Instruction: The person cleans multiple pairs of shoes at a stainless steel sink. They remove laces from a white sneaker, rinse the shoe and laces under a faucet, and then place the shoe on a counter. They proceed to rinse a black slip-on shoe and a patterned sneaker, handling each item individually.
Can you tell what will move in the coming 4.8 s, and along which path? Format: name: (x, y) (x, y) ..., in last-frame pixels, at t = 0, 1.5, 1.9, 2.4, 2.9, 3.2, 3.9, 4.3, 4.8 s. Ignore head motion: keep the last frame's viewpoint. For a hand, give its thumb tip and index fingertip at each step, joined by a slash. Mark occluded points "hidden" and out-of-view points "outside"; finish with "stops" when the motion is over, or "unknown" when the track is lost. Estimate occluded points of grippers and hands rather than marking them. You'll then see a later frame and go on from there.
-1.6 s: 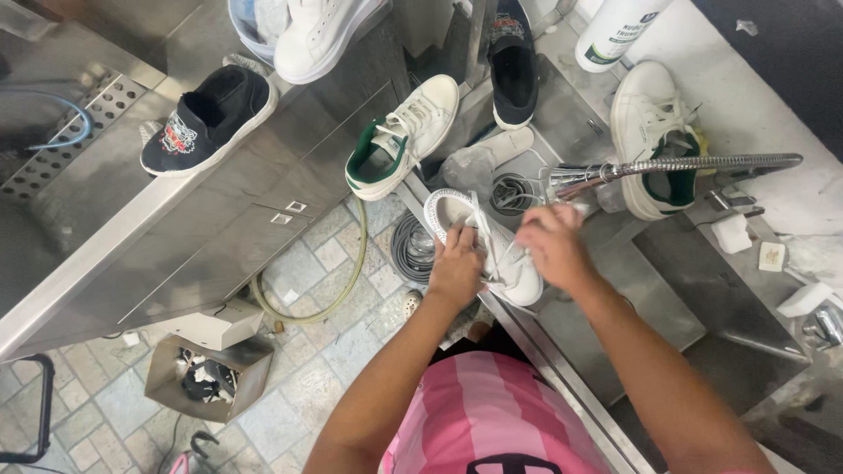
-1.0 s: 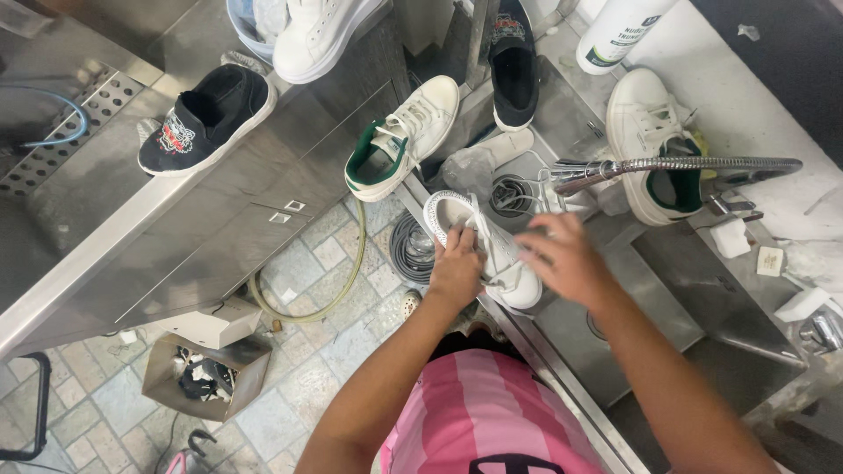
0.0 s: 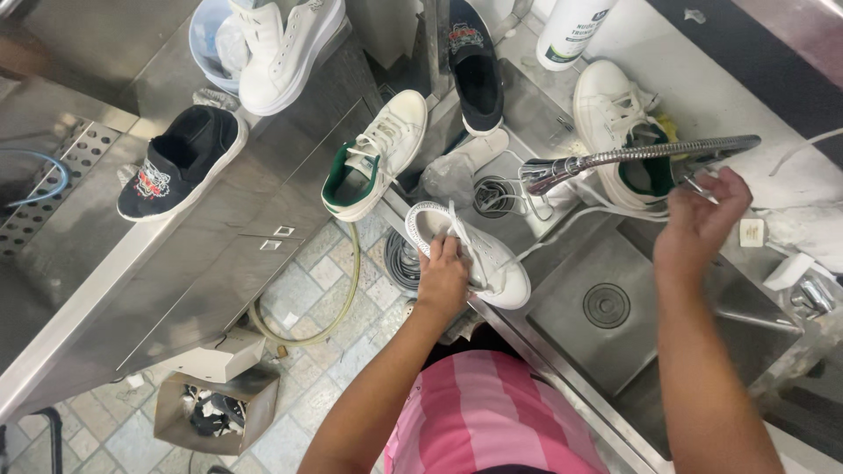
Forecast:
white sneaker with studded heel trim: (474, 255) (477, 259) (473, 261) (462, 251) (453, 242) (447, 246) (440, 234) (438, 231) (433, 231)
long white shoelace: (599, 211) (591, 215) (591, 215) (553, 230) (466, 267) (496, 286) (551, 242) (535, 223) (468, 241)
flexible chrome faucet: (639, 153) (759, 252) (763, 246) stops
left hand: (471, 297)/(465, 267) (471, 302)/(466, 281) (493, 297)/(471, 280) (479, 304)/(493, 292) (449, 276)/(456, 258) (438, 267)/(439, 252) (431, 260)/(431, 243) (430, 261)/(432, 244) (438, 258)/(435, 248)
right hand: (676, 194)/(717, 177) (661, 301)/(662, 295) (589, 277)/(605, 268) (588, 222)/(592, 234) (481, 280)/(472, 261) (509, 303)/(506, 294) (599, 256)/(597, 239) (579, 217)/(588, 187) (455, 275)/(459, 273)

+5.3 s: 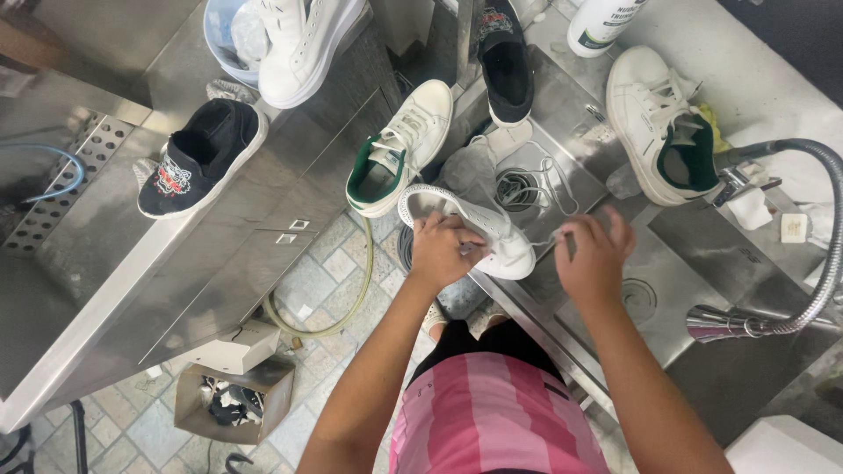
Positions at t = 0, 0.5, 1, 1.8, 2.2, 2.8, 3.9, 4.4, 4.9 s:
white sneaker with studded heel trim: (474, 232) (472, 234) (471, 233) (472, 234) (473, 236) (469, 234) (451, 240) (464, 243) (466, 241)
long white shoelace: (540, 242) (517, 227) (647, 178) (555, 216) (609, 199) (555, 194) stops
white insole: hidden hidden hidden hidden hidden hidden (428, 238) (462, 243) (467, 241)
left hand: (485, 255)/(480, 247) (484, 249)/(476, 232) (479, 249)/(480, 226) (481, 250)/(483, 229) (484, 252)/(484, 232) (502, 230)/(477, 225) (499, 266)/(478, 251) (434, 258)/(443, 223) (441, 254)/(449, 239)
right hand: (557, 239)/(563, 227) (529, 223)/(517, 221) (814, 140)/(826, 129) (595, 205)/(596, 203) (723, 171)/(725, 175) (508, 261)/(502, 257) (484, 271)/(497, 219) (500, 250)/(497, 226) (500, 250)/(505, 219)

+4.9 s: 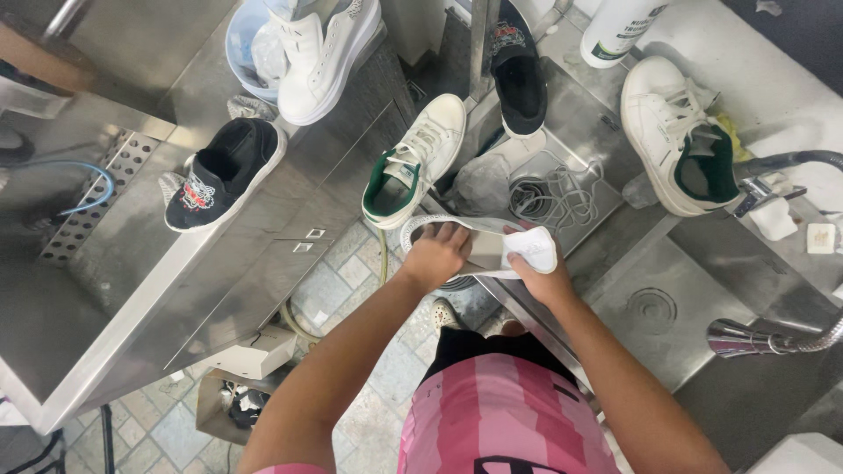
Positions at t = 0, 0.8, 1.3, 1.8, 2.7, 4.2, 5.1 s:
white sneaker with studded heel trim: (479, 248) (487, 257) (499, 256) (517, 277) (514, 277) (449, 200) (427, 156)
white sneaker with green lining: (414, 161) (414, 161) (414, 161) (414, 161) (377, 212) (333, 354) (475, 269)
white insole: (479, 248) (475, 253) (472, 242) (487, 207) (541, 177) stops
left hand: (454, 260)/(463, 245) (465, 263)/(459, 266) (435, 252)/(434, 247) (462, 217)/(454, 210) (349, 274)/(346, 258) (265, 378)/(260, 345) (441, 216)/(432, 182)
right hand: (512, 257)/(518, 226) (514, 258)/(516, 237) (538, 257)/(537, 230) (549, 285)/(551, 258) (548, 280)/(557, 253) (484, 211)/(491, 196) (483, 309)/(498, 258)

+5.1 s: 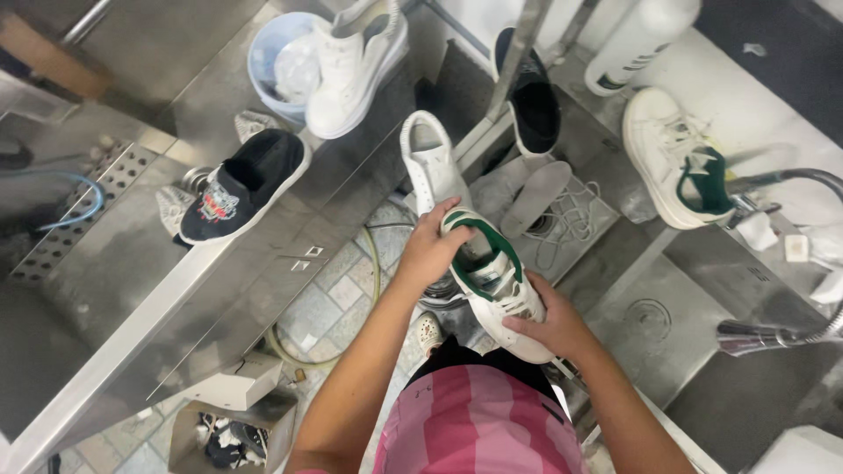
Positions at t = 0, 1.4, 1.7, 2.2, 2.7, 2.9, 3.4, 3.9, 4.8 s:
white sneaker with green lining: (498, 283) (540, 288) (550, 290) (549, 300) (540, 287) (541, 293) (543, 294) (545, 296) (554, 301)
cream shoelace: (510, 298) (549, 297) (555, 297) (542, 292) (536, 272) (525, 271) (543, 266) stops
left hand: (469, 231)/(455, 199) (533, 289)/(532, 287) (528, 303)/(536, 283) (519, 295)/(523, 283) (535, 274)/(531, 275) (514, 245)/(522, 258) (530, 285)/(531, 283) (542, 276)/(551, 269) (541, 231)/(546, 228)
right hand: (507, 323)/(517, 272) (530, 327)/(565, 276) (536, 323)/(584, 271) (532, 286)/(533, 281) (547, 258)/(546, 252) (520, 293)/(527, 280) (585, 246)/(573, 236) (530, 282)/(542, 261) (521, 309)/(539, 289)

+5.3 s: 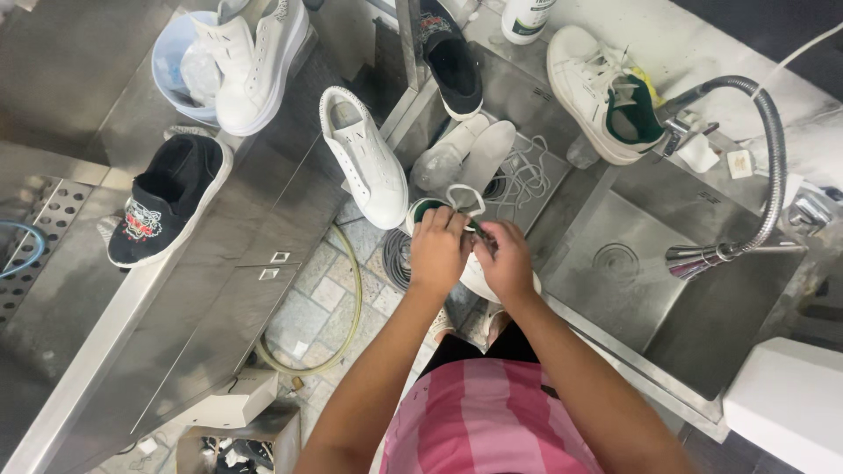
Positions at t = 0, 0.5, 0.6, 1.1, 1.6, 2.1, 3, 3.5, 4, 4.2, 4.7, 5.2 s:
white sneaker with green lining: (474, 253) (474, 257) (473, 255) (479, 243) (479, 248) (478, 242) (497, 250) (501, 245) (500, 243) (497, 238) (491, 236) (484, 230)
cream shoelace: (466, 207) (458, 234) (461, 235) (470, 229) (459, 245) (454, 221) (510, 245) (525, 259) (543, 255) (558, 261) (512, 218) (502, 234)
left hand: (469, 238)/(468, 218) (452, 231)/(457, 244) (465, 235)/(467, 240) (450, 248)/(453, 256) (440, 269)/(437, 287) (416, 194)/(431, 181) (483, 248)/(483, 239) (489, 241)/(485, 230) (487, 237)/(484, 227) (485, 237)/(485, 229) (490, 235)/(487, 234) (497, 241)/(491, 239)
right hand: (476, 240)/(484, 226) (477, 241)/(484, 230) (479, 240)/(486, 228) (490, 226)/(497, 224) (488, 234)/(490, 217) (494, 230)/(500, 217) (515, 280)/(529, 275) (558, 298)/(559, 288) (584, 293)/(574, 292) (600, 317)/(598, 321) (540, 191)/(553, 148) (501, 248)/(507, 218)

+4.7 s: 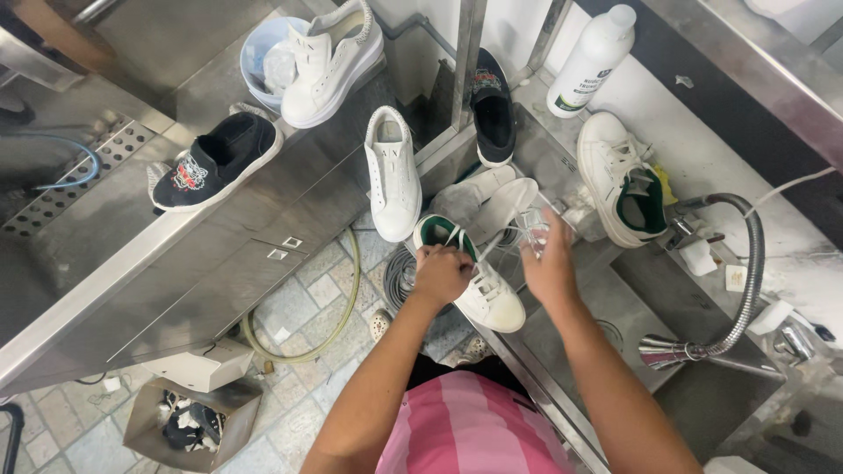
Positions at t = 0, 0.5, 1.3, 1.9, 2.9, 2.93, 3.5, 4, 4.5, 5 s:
white sneaker with green lining: (472, 274) (466, 265) (465, 266) (465, 268) (465, 267) (465, 266) (471, 282) (485, 286) (472, 279) (467, 279)
cream shoelace: (493, 261) (481, 274) (472, 267) (442, 289) (471, 259) (471, 258) (480, 289) (496, 283) (508, 270) (489, 276)
left hand: (470, 272)/(469, 271) (474, 278)/(469, 276) (429, 242)/(418, 224) (408, 278)/(421, 294) (456, 264)/(453, 235) (461, 274)/(456, 246) (463, 282)/(464, 267) (471, 285)/(471, 270) (461, 282)/(463, 268) (457, 285)/(461, 269)
right hand: (525, 244)/(545, 209) (477, 287)/(490, 261) (461, 294)/(492, 261) (463, 296)/(494, 259) (479, 291)/(484, 282) (479, 290)/(485, 282) (490, 298)/(490, 299) (521, 275)/(510, 276) (561, 261)/(560, 262) (506, 263)/(524, 259)

